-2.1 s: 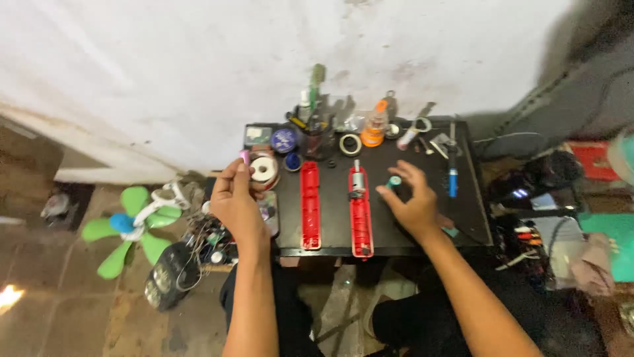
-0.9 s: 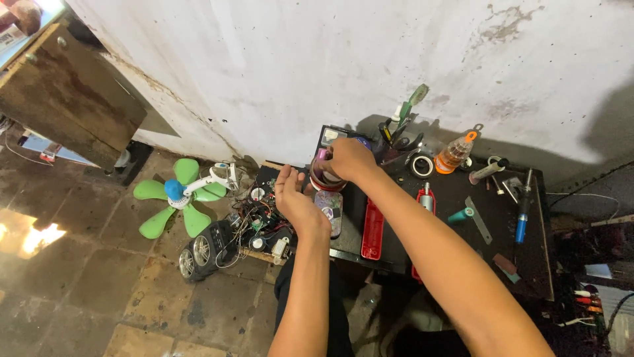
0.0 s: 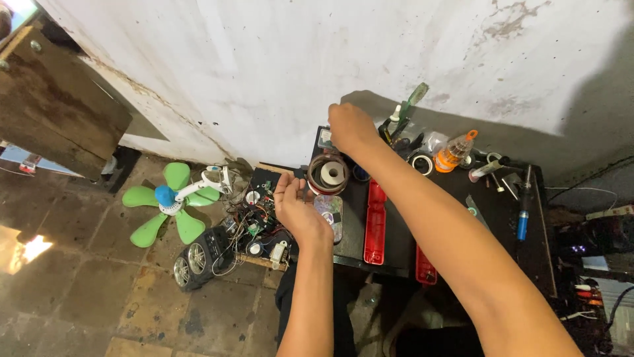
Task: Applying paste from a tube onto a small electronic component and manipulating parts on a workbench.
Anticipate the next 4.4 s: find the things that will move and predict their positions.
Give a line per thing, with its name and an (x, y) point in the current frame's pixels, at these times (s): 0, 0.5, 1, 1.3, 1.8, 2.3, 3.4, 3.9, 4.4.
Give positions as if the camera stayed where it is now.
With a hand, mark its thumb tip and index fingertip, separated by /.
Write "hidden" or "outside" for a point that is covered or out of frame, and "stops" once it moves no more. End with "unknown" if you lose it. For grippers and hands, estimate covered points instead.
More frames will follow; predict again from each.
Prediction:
white spool of solder wire: (332, 174) (332, 174) (332, 174) (328, 174) (326, 170) (324, 167) (493, 204) (475, 207) (484, 207)
left hand: (295, 183)/(286, 174) (296, 185)/(288, 176) (297, 183)/(289, 176) (295, 184)/(286, 176) (305, 178)/(294, 167) (318, 175)/(304, 165) (513, 180)/(503, 181) (487, 184)/(494, 188) (486, 185)/(491, 198)
right hand: (335, 127)/(338, 130) (337, 130)/(337, 131) (337, 132)/(338, 131) (337, 168)/(333, 168) (342, 168)/(341, 172) (339, 168)/(336, 170) (517, 190)/(510, 205) (498, 228)/(515, 196) (509, 224)/(521, 212)

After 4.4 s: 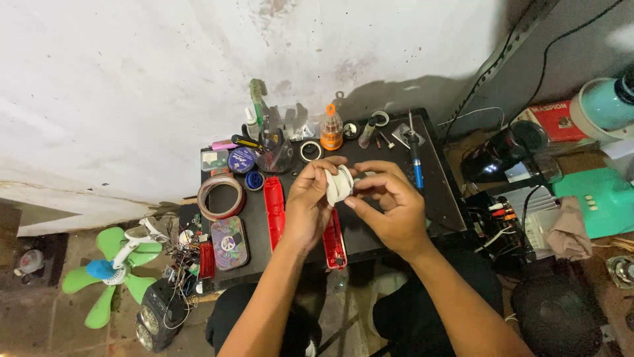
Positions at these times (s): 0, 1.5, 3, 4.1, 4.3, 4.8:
white spool of solder wire: (339, 184) (344, 187) (344, 185) (370, 233) stops
left hand: (318, 167)/(334, 176) (332, 172)/(342, 161) (344, 176)/(339, 161) (365, 233)/(363, 223) (389, 224)/(382, 199) (380, 206)/(383, 207)
right hand: (348, 199)/(357, 182) (356, 193)/(355, 171) (405, 172)/(414, 176) (394, 181)/(395, 180) (379, 189)/(384, 186) (421, 163)/(434, 159)

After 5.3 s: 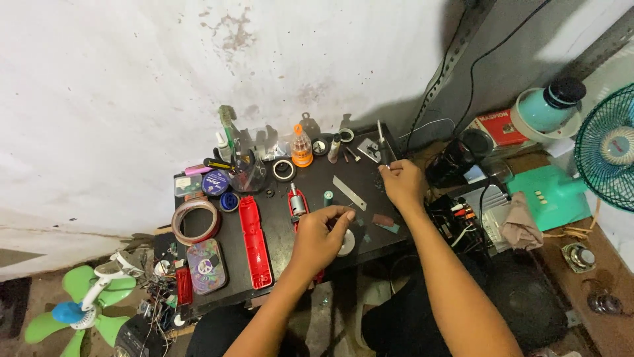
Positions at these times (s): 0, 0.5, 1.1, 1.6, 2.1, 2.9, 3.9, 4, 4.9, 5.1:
blue-handled soldering iron: (385, 154) (385, 144) (366, 160) (340, 180) (342, 176) (354, 170) (384, 160) stops
left hand: (350, 214)/(354, 214) (350, 210)/(353, 211) (334, 199)/(339, 194) (335, 197)/(336, 203) (336, 196)/(337, 196) (349, 205)/(342, 195) (351, 215)/(344, 193) stops
right hand: (383, 168)/(392, 167) (378, 170)/(390, 158) (353, 188)/(355, 173) (342, 208)/(350, 201) (349, 207)/(353, 208) (355, 207)/(358, 198) (394, 182)/(400, 178) (395, 182)/(399, 179) (390, 182)/(398, 178) (395, 176)/(400, 174)

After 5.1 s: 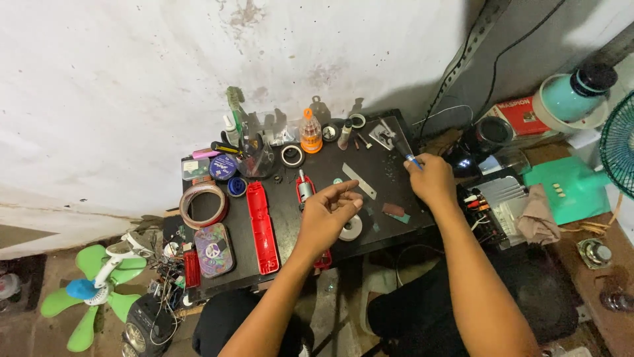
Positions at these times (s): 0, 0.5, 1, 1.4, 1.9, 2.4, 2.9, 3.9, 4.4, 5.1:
blue-handled soldering iron: (402, 148) (421, 130) (405, 150) (399, 147) (400, 158) (411, 152) (442, 153) (423, 145) (406, 148) (403, 146)
left hand: (360, 204)/(354, 182) (360, 204)/(357, 186) (362, 208)/(363, 192) (359, 206)/(353, 181) (360, 206)/(356, 182) (349, 193)/(343, 164) (382, 144)/(379, 138) (376, 180)/(379, 146) (339, 179)/(345, 169) (304, 170)/(310, 161)
right hand: (408, 165)/(412, 163) (431, 148)/(436, 145) (409, 165)/(414, 161) (405, 164)/(413, 162) (404, 177)/(412, 182) (415, 168)/(420, 169) (445, 172)/(446, 173) (421, 166)/(426, 163) (405, 167)/(412, 167) (404, 162)/(420, 159)

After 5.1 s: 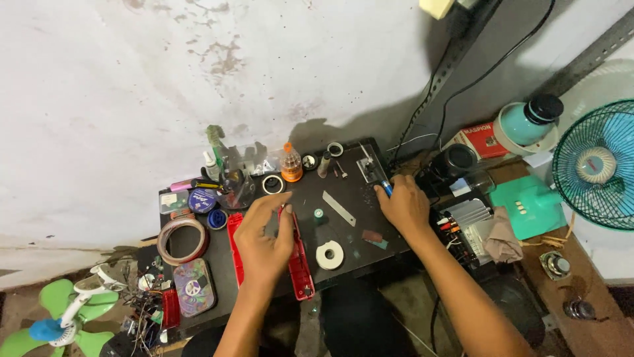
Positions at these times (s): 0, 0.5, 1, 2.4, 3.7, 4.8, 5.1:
white syringe tube of flux paste: (324, 166) (324, 166) (322, 164) (288, 201) (251, 195) (251, 205) (254, 205)
left hand: (285, 206)/(291, 198) (265, 201)/(271, 192) (258, 200)/(262, 190) (285, 206)/(298, 194) (247, 192)/(250, 182) (245, 207)/(249, 193) (249, 204)/(254, 191)
right hand: (380, 188)/(394, 185) (374, 177)/(385, 169) (329, 172)/(339, 157) (326, 161)/(324, 151) (273, 213)/(276, 195) (282, 215)/(281, 205) (285, 215)/(284, 206)

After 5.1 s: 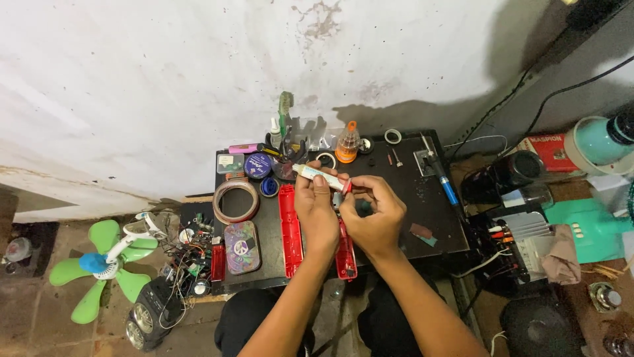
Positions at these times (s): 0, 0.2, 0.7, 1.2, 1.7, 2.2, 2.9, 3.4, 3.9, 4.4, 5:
white syringe tube of flux paste: (320, 178) (320, 177) (318, 175) (327, 178) (326, 177) (317, 170) (323, 175) (328, 179) (328, 180) (328, 179) (295, 182)
small red tube cap: (347, 186) (346, 186) (346, 184) (355, 187) (357, 185) (368, 190) hidden hidden hidden hidden hidden
left hand: (316, 176)/(321, 164) (316, 176)/(320, 164) (315, 175)/(319, 163) (329, 179)/(328, 165) (328, 178)/(325, 165) (303, 166)/(316, 155) (327, 176)/(328, 163) (341, 180)/(341, 173) (340, 181)/(342, 177) (340, 181)/(343, 177) (318, 174)/(322, 207)
right hand: (351, 193)/(353, 183) (349, 192)/(351, 181) (351, 188)/(349, 186) (358, 191)/(356, 191) (359, 189)/(357, 189) (376, 186)/(366, 179) (343, 197)/(340, 183) (349, 194)/(344, 188) (348, 192)/(341, 183) (346, 196)/(339, 188) (337, 221)/(340, 225)

